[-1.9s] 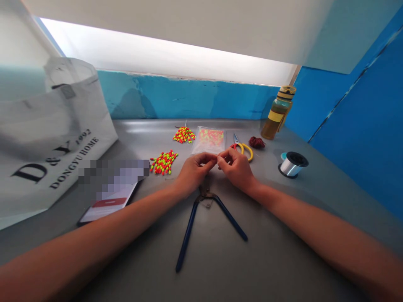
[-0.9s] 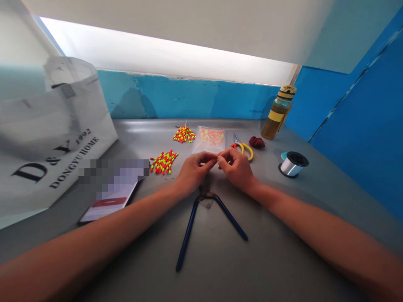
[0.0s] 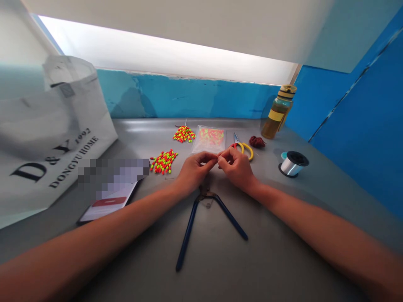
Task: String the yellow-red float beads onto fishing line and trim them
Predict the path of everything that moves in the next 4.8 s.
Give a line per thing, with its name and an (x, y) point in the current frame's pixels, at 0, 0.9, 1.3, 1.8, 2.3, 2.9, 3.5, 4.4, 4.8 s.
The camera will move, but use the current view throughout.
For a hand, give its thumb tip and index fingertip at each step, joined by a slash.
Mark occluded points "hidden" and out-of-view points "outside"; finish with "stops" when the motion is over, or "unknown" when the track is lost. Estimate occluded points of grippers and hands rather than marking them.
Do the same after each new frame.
left hand: (219, 160)/(220, 162) (219, 161)/(220, 162) (219, 161)/(220, 162) (216, 160)/(220, 161) (216, 159)/(220, 159) (216, 160)/(220, 160) (216, 157)/(218, 159) (212, 156)/(213, 157) (210, 155)/(211, 155)

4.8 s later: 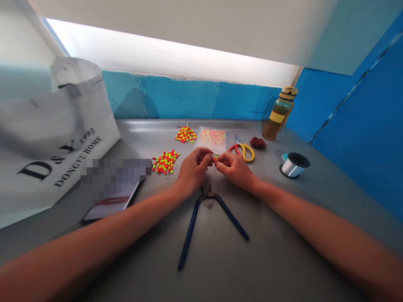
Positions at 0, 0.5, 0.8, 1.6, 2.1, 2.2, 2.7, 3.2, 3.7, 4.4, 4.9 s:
left hand: (212, 155)/(212, 156) (212, 153)/(211, 151) (219, 159)/(218, 160) (214, 155)/(214, 159) (220, 159)/(218, 164) (221, 161)/(220, 167) (223, 164)/(223, 170) (225, 166)/(224, 169) (225, 168)/(225, 171) (227, 169)/(227, 173) (225, 166)/(225, 170)
right hand: (216, 166)/(217, 167) (217, 160)/(219, 163) (216, 159)/(219, 163) (221, 156)/(224, 164) (217, 158)/(216, 159) (216, 158)/(217, 160) (222, 146)/(223, 150) (231, 132)/(235, 136) (232, 131)/(237, 134) (242, 125)/(246, 128) (239, 143)/(240, 150)

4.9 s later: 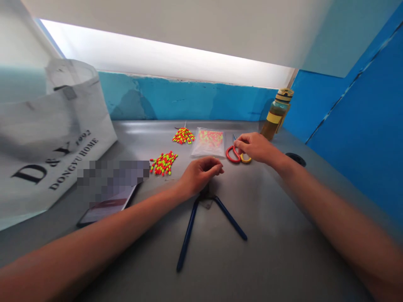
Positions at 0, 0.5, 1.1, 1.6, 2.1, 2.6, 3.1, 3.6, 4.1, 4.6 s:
spool of fishing line: (296, 159) (296, 159) (296, 159) (296, 159) (296, 159) (296, 159) (296, 159) (291, 167) (298, 169) (298, 168)
left hand: (223, 167)/(223, 171) (222, 165)/(223, 168) (220, 165)/(221, 167) (221, 164)/(222, 169) (222, 163)/(222, 169) (202, 155)/(201, 161) (193, 145)/(190, 151) (183, 143)/(179, 148) unknown
right hand: (236, 144)/(238, 151) (222, 158)/(227, 165) (219, 157)/(227, 166) (221, 156)/(231, 164) (222, 154)/(232, 163) (227, 162)/(232, 172) (231, 178)/(237, 184) (284, 167)/(275, 156) (293, 168)/(283, 162) (235, 133)/(228, 126)

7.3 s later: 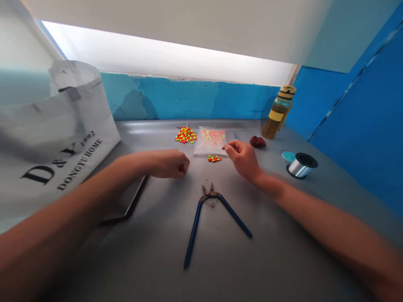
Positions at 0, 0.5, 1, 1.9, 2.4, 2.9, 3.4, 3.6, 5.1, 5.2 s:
red and yellow scissors: (237, 137) (237, 137) (237, 137) (237, 137) (237, 137) (237, 137) (239, 149) (239, 149) (229, 166) (229, 175)
right hand: (225, 147)/(225, 153) (224, 147)/(224, 153) (224, 147)/(224, 154) (224, 148)/(224, 155) (224, 147)/(224, 154) (224, 168)/(227, 173) (239, 146)/(242, 148) (239, 153)/(242, 146) (222, 175)/(227, 183) (222, 184)/(230, 194)

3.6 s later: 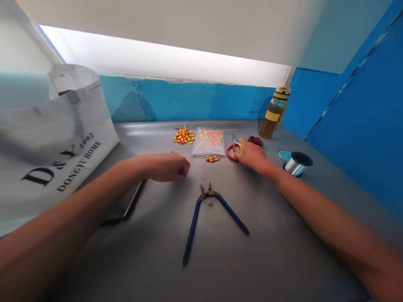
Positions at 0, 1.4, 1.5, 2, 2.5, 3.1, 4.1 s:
red and yellow scissors: (237, 148) (224, 165) (224, 173) (217, 181) (222, 161) (227, 143) (238, 146)
left hand: (176, 180)/(179, 182) (183, 173)/(180, 179) (183, 172)/(179, 178) (184, 172)/(179, 179) (182, 174)/(181, 179) (187, 175)/(176, 180) (196, 168)/(196, 171)
right hand: (237, 153)/(240, 146) (219, 174)/(224, 182) (219, 183)/(227, 193) (213, 193)/(219, 196) unknown

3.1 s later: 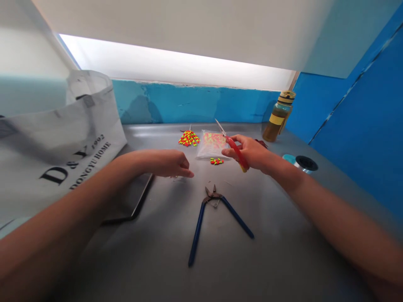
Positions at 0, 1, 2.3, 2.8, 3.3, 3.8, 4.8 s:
red and yellow scissors: (233, 147) (244, 150) stops
left hand: (192, 177)/(181, 182) (201, 170)/(200, 173) (220, 152)/(218, 154) (219, 153)/(217, 156) (219, 157)/(218, 163) (219, 159)/(217, 166) (211, 167)/(217, 168)
right hand: (220, 154)/(223, 143) (234, 188)/(233, 186) (219, 155)/(219, 155) (215, 163)/(213, 164) (216, 167)/(210, 170) (215, 171)/(211, 171) (225, 163)/(227, 164)

